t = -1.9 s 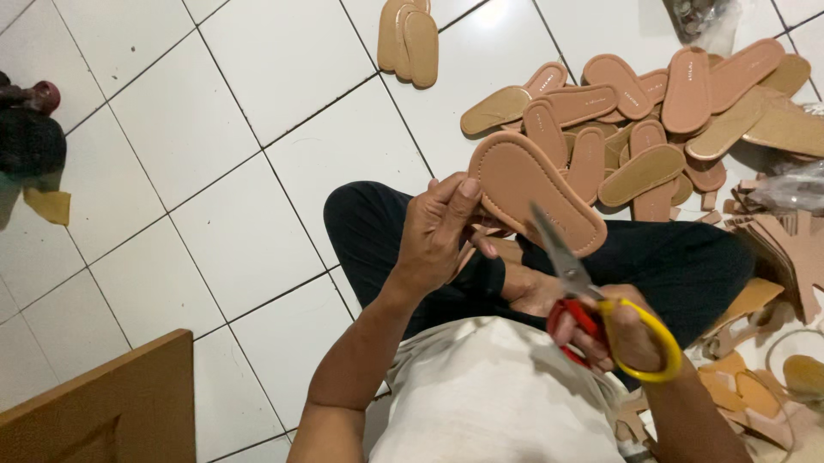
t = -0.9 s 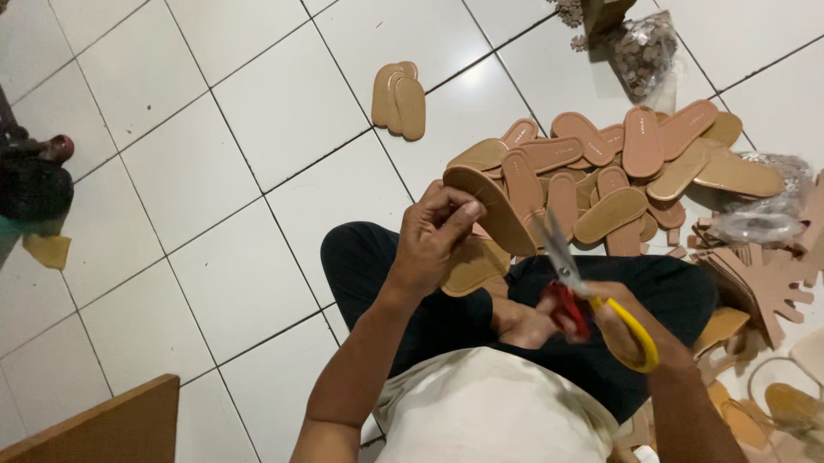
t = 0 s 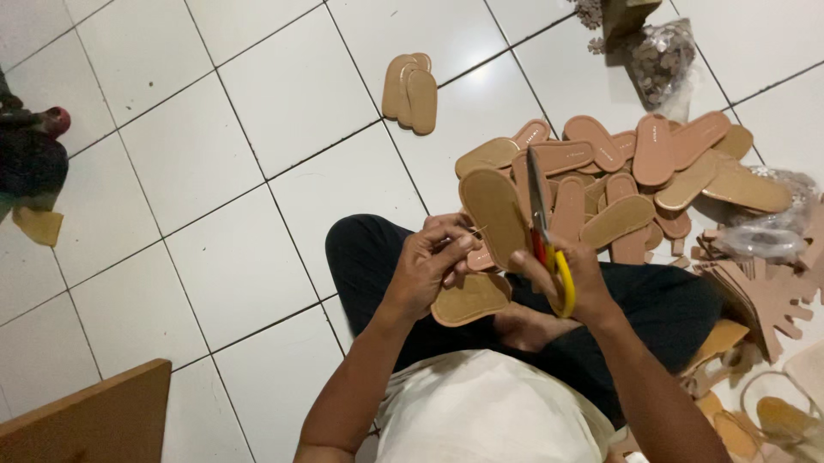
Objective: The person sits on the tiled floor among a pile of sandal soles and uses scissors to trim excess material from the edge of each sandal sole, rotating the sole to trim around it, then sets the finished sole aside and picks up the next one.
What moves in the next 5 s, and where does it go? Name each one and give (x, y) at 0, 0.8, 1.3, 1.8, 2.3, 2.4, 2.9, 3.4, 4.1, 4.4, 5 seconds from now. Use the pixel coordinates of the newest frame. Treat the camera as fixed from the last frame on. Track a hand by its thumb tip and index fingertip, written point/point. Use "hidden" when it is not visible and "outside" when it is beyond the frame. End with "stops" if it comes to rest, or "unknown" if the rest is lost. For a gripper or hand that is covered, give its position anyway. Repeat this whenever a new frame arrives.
scissors with red and yellow handles: (543, 238) (602, 233) (580, 302) (558, 316) (553, 310) (552, 310) (551, 312) (549, 310) (551, 305) (548, 301) (633, 241)
pink and tan sandal sole: (496, 216) (449, 91) stops
pink and tan sandal sole: (471, 298) (535, 231) (521, 207) (527, 212) (530, 211) (529, 210) (530, 210) (533, 208) (544, 213) (544, 215) (542, 231)
left hand: (467, 239)/(476, 247) (430, 198)/(444, 187) (460, 197)/(478, 199) (461, 203)/(479, 201) (460, 204)/(480, 201) (459, 203)/(480, 201) (458, 206)/(480, 202) (458, 210)/(477, 204) (469, 212)/(489, 209) (470, 214)/(489, 211) (489, 238)/(497, 217)
right hand: (515, 255)/(520, 254) (550, 267)/(545, 253) (603, 320)/(551, 313) (616, 313)/(535, 360) (608, 314)/(530, 354) (612, 315)/(530, 355) (611, 315)/(528, 358) (601, 315)/(526, 353) (599, 310)/(535, 353) (592, 311)/(537, 351) (586, 256)/(588, 258)

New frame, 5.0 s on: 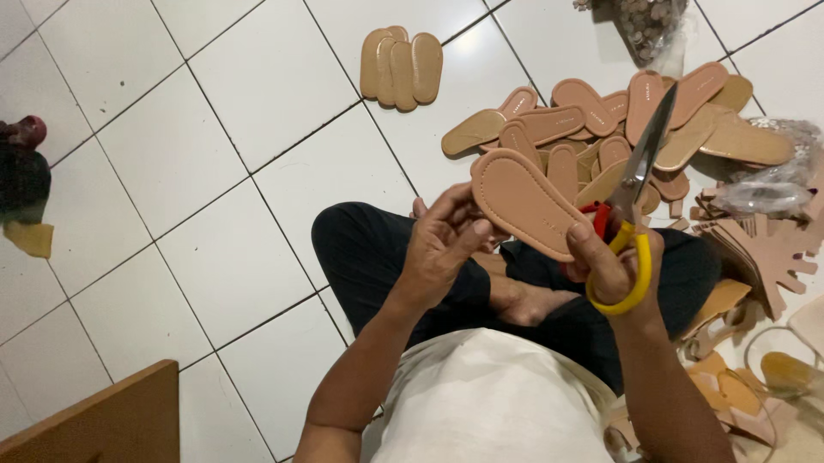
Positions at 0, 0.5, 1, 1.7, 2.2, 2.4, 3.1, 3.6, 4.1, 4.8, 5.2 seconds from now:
scissors with red and yellow handles: (626, 208) (579, 213) (564, 236) (554, 239) (502, 92) (559, 164) (560, 219) (601, 190) (680, 170) (567, 284) (566, 288)
pink and tan sandal sole: (530, 206) (522, 216) (494, 219) (495, 232) (411, 93) stops
pink and tan sandal sole: hidden hidden hidden hidden (484, 199) (484, 199) (496, 229) (515, 226) (544, 164) (516, 187) (518, 198)
pink and tan sandal sole: hidden hidden hidden hidden (485, 230) (485, 230) (503, 244) (520, 257) (487, 252) (453, 252) (447, 259)
left hand: (476, 217)/(484, 195) (491, 238)/(500, 237) (481, 219)/(489, 220) (469, 219)/(474, 230) (295, 237)/(271, 228) (409, 217)/(402, 199) (484, 218)/(479, 201) (482, 225)/(489, 219) (468, 172)/(507, 167) (455, 172)/(489, 179) (464, 178)/(491, 198)
right hand: (578, 228)/(580, 230) (568, 232)/(556, 242) (575, 255)/(541, 276) (531, 262)/(530, 258) (483, 116)/(488, 131) (534, 178)/(536, 193) (536, 230)/(543, 212) (564, 220)/(565, 197) (604, 189)/(613, 177) (632, 279)/(549, 332) (626, 283)/(551, 333)

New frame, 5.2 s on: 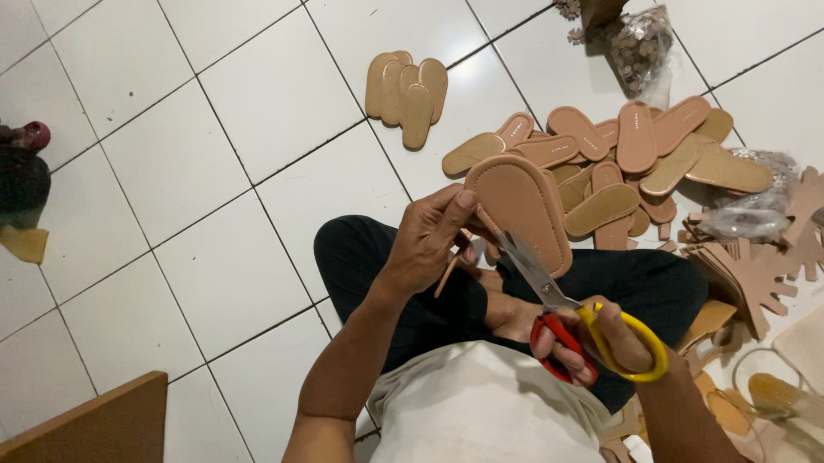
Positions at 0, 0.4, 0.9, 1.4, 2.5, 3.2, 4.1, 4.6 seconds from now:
scissors with red and yellow handles: (561, 305) (556, 302) (545, 299) (627, 260) (565, 302) (575, 264) (564, 221) (593, 194)
pink and tan sandal sole: (518, 215) (523, 211) (530, 221) (527, 217) (508, 214) (503, 236) (414, 107) (414, 107)
pink and tan sandal sole: (448, 273) (450, 277) (469, 291) (465, 285) (448, 278) (442, 293) (503, 234) (513, 228)
left hand: (467, 195)/(492, 215) (463, 199)/(490, 214) (466, 207)/(495, 221) (466, 204)/(499, 210) (480, 209)/(483, 219) (478, 232)/(482, 242) (452, 205)/(471, 210) (487, 244)/(504, 224)
right hand: (620, 301)/(546, 349) (609, 306)/(545, 349) (604, 297)/(533, 348) (603, 285)/(584, 280) (598, 311)/(544, 324) (572, 279)/(557, 295) (521, 252)/(534, 243) (560, 217)/(565, 210)

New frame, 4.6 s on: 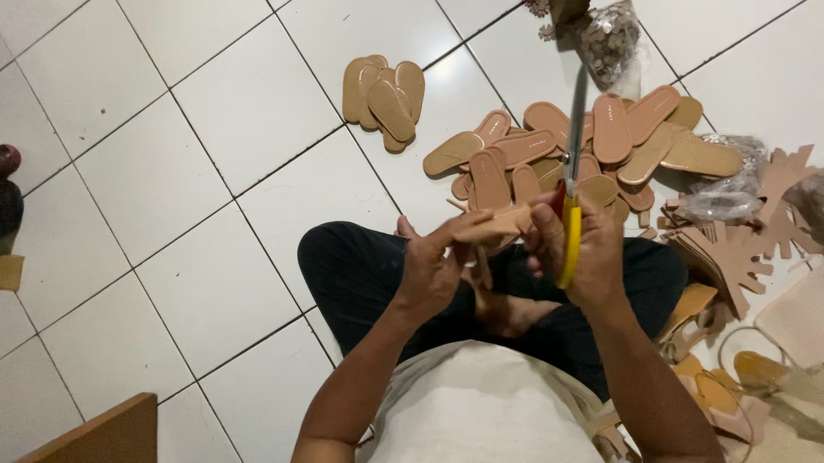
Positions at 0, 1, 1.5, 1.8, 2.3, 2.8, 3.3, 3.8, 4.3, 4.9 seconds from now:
scissors with red and yellow handles: (570, 186) (541, 289) (556, 287) (577, 248) (617, 228) (556, 278) (539, 297) (537, 299) (529, 296) (529, 299)
pink and tan sandal sole: (496, 225) (467, 212) (473, 227) (477, 241) (511, 212) (491, 204) (498, 219) (500, 220) (501, 217) (505, 223)
pink and tan sandal sole: (480, 266) (450, 267) (468, 265) (479, 264) (498, 262) (472, 261) (470, 274) (483, 268) (486, 270) (485, 276)
left hand: (471, 242)/(487, 222) (449, 217)/(457, 205) (463, 240)/(464, 216) (470, 255)/(469, 220) (454, 223)/(478, 214) (440, 196)/(463, 203) (444, 201)/(469, 207) (448, 203)/(472, 208) (444, 200)/(470, 207) (448, 207)/(470, 216)
right hand: (540, 211)/(544, 204) (589, 286)/(526, 330) (603, 286)/(541, 335) (562, 278)/(545, 280) (566, 247)/(565, 247) (585, 290)/(535, 300) (597, 293)/(529, 349) (591, 295)/(529, 343) (575, 304)/(516, 335) (576, 302)/(525, 346)

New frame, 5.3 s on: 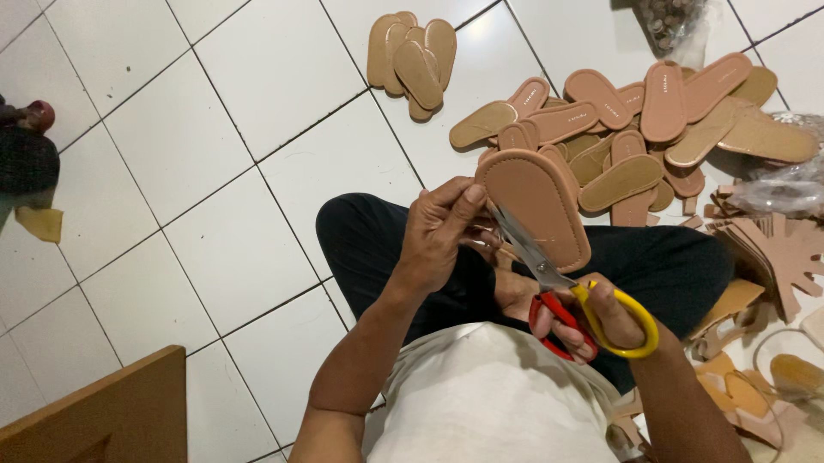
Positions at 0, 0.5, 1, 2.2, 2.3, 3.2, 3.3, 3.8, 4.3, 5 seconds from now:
scissors with red and yellow handles: (555, 280) (552, 276) (555, 277) (652, 210) (649, 211) (559, 284) (558, 285) (619, 271) (590, 212) (602, 265)
pink and tan sandal sole: (534, 210) (536, 210) (539, 208) (538, 197) (537, 198) (520, 174) (521, 175) (518, 177) (519, 211) (504, 200)
pink and tan sandal sole: (507, 257) (510, 258) (512, 258) (474, 260) (473, 259) (464, 257) stops
left hand: (476, 191)/(499, 201) (476, 193)/(500, 200) (480, 191)/(504, 200) (497, 222)/(511, 226) (505, 228)/(516, 227) (477, 184)/(502, 202) (477, 186)/(502, 205) (477, 190)/(498, 203) (496, 214)/(506, 213) (486, 199)/(495, 204)
right hand: (615, 286)/(544, 329) (607, 284)/(541, 319) (611, 281)/(545, 308) (595, 233)/(589, 235) (593, 232)/(589, 235) (614, 294)/(540, 333) (616, 291)/(541, 331) (599, 290)/(576, 281) (585, 234)/(566, 253) (622, 274)/(592, 302)

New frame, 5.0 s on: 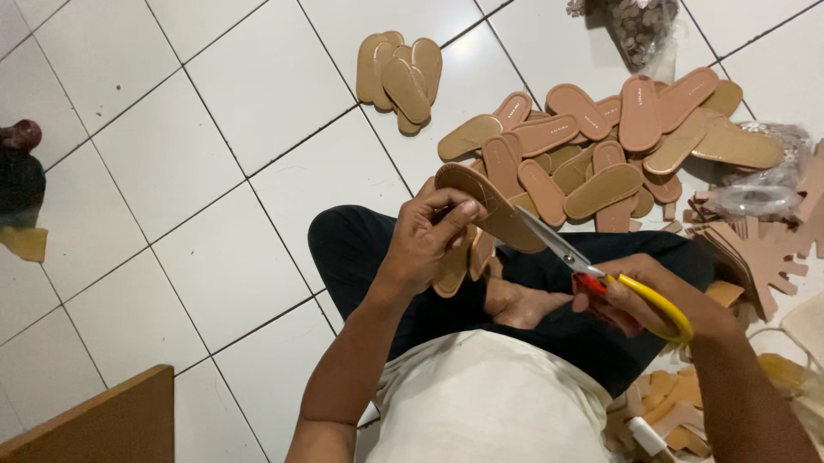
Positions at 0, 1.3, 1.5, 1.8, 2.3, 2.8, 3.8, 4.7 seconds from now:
scissors with red and yellow handles: (588, 270) (506, 149) (482, 266) (579, 184) (567, 202) (612, 242) (553, 296) (556, 284)
pink and tan sandal sole: (492, 208) (419, 103) stops
pink and tan sandal sole: (452, 268) (449, 274) (451, 266) (509, 240) (522, 250) (512, 202) (513, 209) (526, 212)
pink and tan sandal sole: hidden hidden hidden (490, 161) (484, 171) (470, 262) (453, 263) (466, 272)
left hand: (474, 207)/(483, 213) (437, 214)/(451, 220) (435, 197)/(450, 200) (452, 203)/(486, 204) (476, 222)/(504, 219) (464, 187)/(493, 193) (460, 189)/(490, 198) (462, 196)/(493, 203)
right hand: (608, 277)/(581, 306) (481, 171)/(495, 160) (471, 289)/(479, 237) (532, 214)/(546, 204) (537, 214)/(551, 202) (589, 262)/(573, 248) (611, 300)/(537, 343) (610, 295)/(538, 328)

